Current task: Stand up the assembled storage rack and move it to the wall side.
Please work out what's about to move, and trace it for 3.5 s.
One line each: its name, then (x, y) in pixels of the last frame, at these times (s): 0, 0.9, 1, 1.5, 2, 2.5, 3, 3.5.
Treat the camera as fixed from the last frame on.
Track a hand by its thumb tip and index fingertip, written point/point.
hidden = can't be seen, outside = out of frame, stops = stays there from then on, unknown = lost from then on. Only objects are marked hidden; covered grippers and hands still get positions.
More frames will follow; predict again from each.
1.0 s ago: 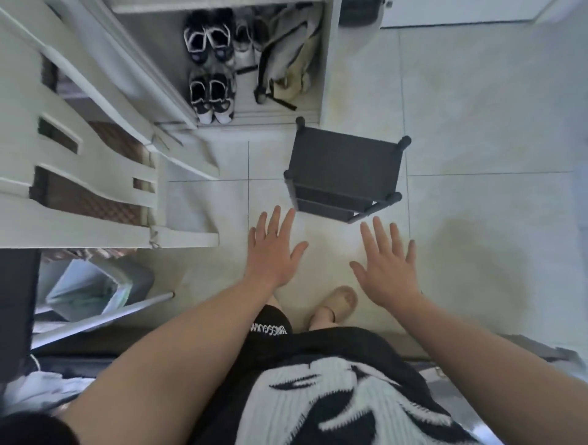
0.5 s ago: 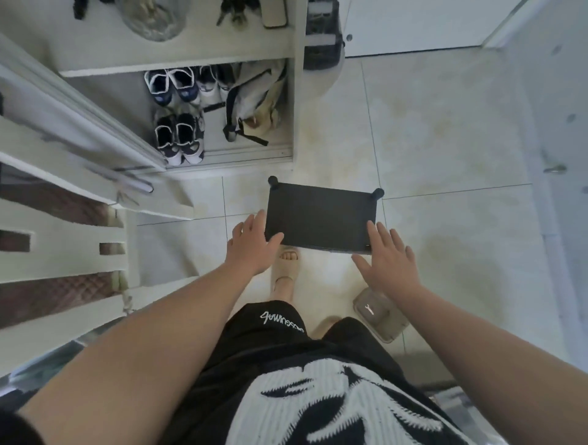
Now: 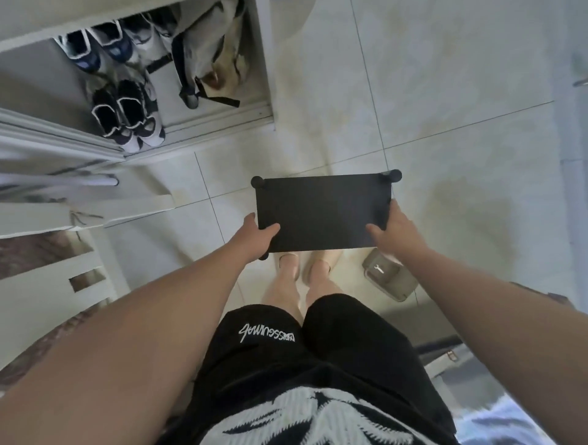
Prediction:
black storage rack: (323, 213) (372, 138) (401, 113) outside outside outside outside outside
left hand: (275, 223)/(256, 214) (302, 126)/(299, 131) (335, 93)/(328, 101) outside outside outside outside outside
right hand: (369, 224)/(389, 204) (465, 145)/(463, 153) (504, 122)/(505, 128) outside outside outside outside outside

